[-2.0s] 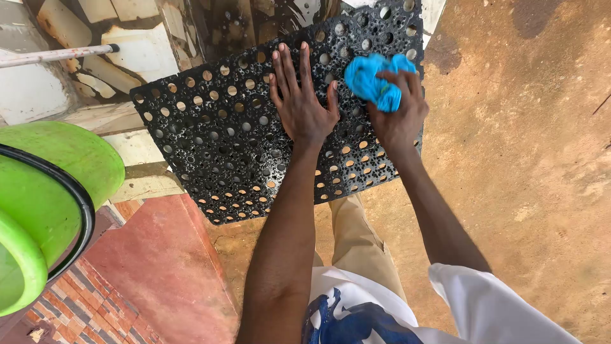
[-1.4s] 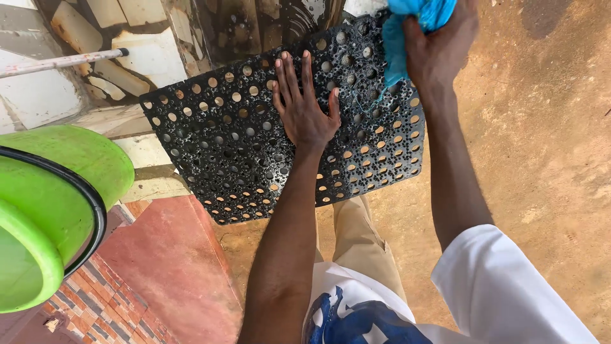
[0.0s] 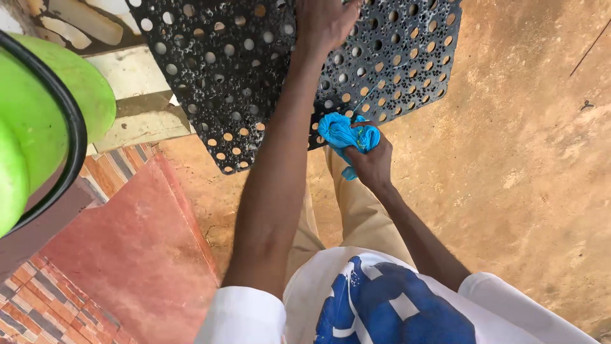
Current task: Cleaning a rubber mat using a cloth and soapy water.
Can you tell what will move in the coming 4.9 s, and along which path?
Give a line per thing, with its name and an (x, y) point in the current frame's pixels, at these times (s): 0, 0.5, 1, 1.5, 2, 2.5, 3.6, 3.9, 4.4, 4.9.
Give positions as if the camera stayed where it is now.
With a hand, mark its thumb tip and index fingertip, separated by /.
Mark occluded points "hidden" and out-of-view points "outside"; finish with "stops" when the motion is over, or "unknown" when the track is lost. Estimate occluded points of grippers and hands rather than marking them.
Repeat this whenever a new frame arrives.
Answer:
blue cloth: (347, 137) (328, 183) (220, 228) (109, 163) (3, 113) (48, 139) (411, 13) outside (271, 31) (217, 68)
right hand: (349, 151)/(354, 133) (337, 191)/(334, 166) (225, 233)/(205, 207) (111, 176)/(86, 136) (1, 118)/outside (52, 151)/(45, 137) (402, 17)/outside outside (294, 61)/(265, 50) (211, 84)/(202, 65)

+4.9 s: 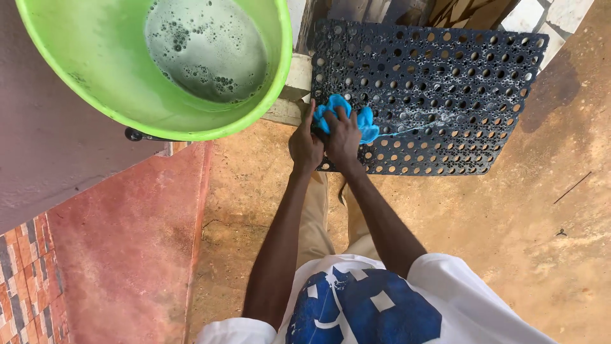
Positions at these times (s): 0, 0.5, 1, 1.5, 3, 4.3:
blue cloth: (345, 118) (425, 107) (395, 118) (362, 123) (401, 127) (357, 166)
left hand: (313, 130)/(311, 98) (333, 135)/(311, 90) (328, 109)/(322, 81) (327, 90)/(324, 76) (332, 100)/(332, 80) (333, 93)/(331, 76)
right hand: (331, 125)/(335, 111) (417, 121)/(419, 106) (394, 128)/(393, 113) (350, 130)/(350, 111) (388, 142)/(391, 126) (345, 178)/(338, 171)

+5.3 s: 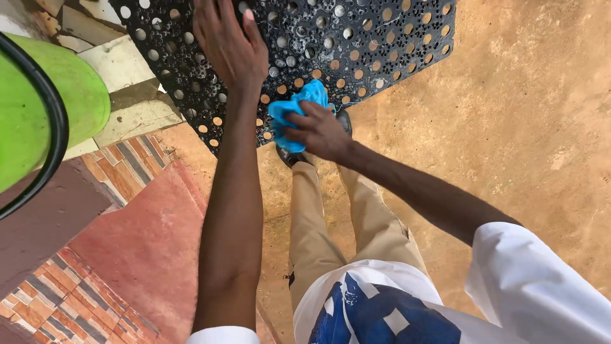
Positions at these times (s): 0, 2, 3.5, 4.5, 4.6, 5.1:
blue cloth: (297, 111) hidden outside outside (380, 17) outside
left hand: (235, 14)/outside (286, 5)/outside outside outside stops

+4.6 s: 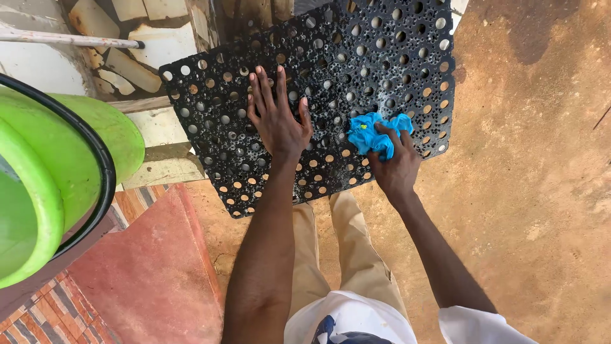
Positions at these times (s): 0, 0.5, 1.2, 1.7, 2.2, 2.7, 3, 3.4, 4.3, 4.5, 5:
blue cloth: (377, 133) (380, 70) (398, 35) (406, 29) (403, 38) (388, 57) (418, 91) (294, 75) (374, 85) (388, 72) (368, 86)
left hand: (299, 96)/(276, 67) (299, 95)/(279, 66) (294, 94)/(271, 65) (293, 92)/(271, 62) (294, 93)/(271, 62) (291, 93)/(269, 65) (293, 94)/(270, 66) (304, 104)/(270, 76) (290, 92)/(267, 64) (291, 91)/(270, 64) (217, 127)/(201, 99)
right hand: (378, 146)/(377, 121) (386, 82)/(385, 56) (415, 25)/outside (411, 47)/(424, 25) (413, 52)/(421, 29) (378, 76)/(392, 68) (404, 103)/(414, 94) (299, 97)/(280, 67) (371, 102)/(379, 79) (387, 96)/(391, 78) (363, 106)/(367, 96)

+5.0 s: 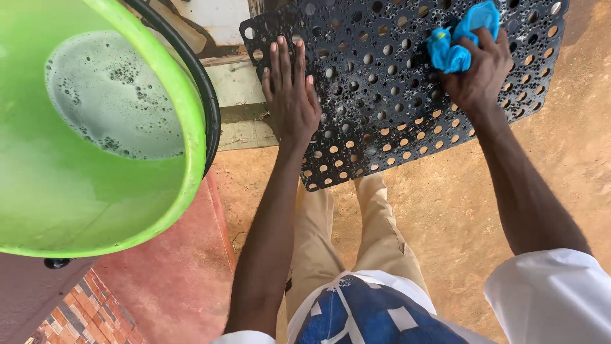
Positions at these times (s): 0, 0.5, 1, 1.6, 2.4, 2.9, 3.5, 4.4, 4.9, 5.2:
blue cloth: (462, 38) (335, 102) (531, 15) (466, 50) (476, 30) (359, 87) (449, 31) outside outside outside
left hand: (306, 74)/(297, 41) (292, 67)/(287, 36) (307, 62)/(304, 27) (310, 67)/(309, 34) (312, 67)/(310, 34) (314, 67)/(309, 41) (316, 66)/(314, 32) (312, 69)/(299, 38) (322, 60)/(292, 34) (316, 66)/(285, 39)
right hand: (452, 61)/(458, 49) (339, 132)/(321, 111) (552, 33)/(544, 6) (461, 56)/(478, 48) (436, 65)/(463, 37) (363, 117)/(345, 86) (418, 50)/(419, 37) (397, 18)/(388, 8) outside outside

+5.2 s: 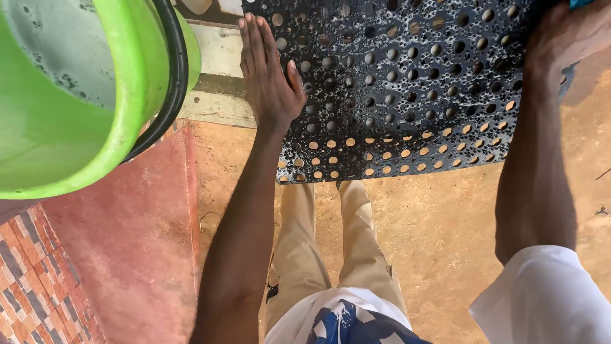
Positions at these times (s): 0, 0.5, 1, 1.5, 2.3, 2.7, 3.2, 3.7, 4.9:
blue cloth: (582, 3) (272, 7) outside (335, 84) (380, 86) (336, 108) (323, 71) (422, 141) (405, 150)
left hand: (290, 56)/(259, 17) (294, 58)/(241, 21) (283, 61)/(248, 24) (271, 57)/(259, 32) (264, 45)/(268, 57) (273, 46)/(271, 56) (283, 51)/(280, 64) (274, 56)/(273, 58) (275, 54)/(273, 24)
right hand: outside/(571, 3) (279, 32)/(269, 15) outside (342, 110)/(332, 98) (379, 107)/(364, 104) (316, 141)/(310, 119) (333, 75)/(329, 62) (383, 154)/(389, 151) (409, 166)/(406, 166)

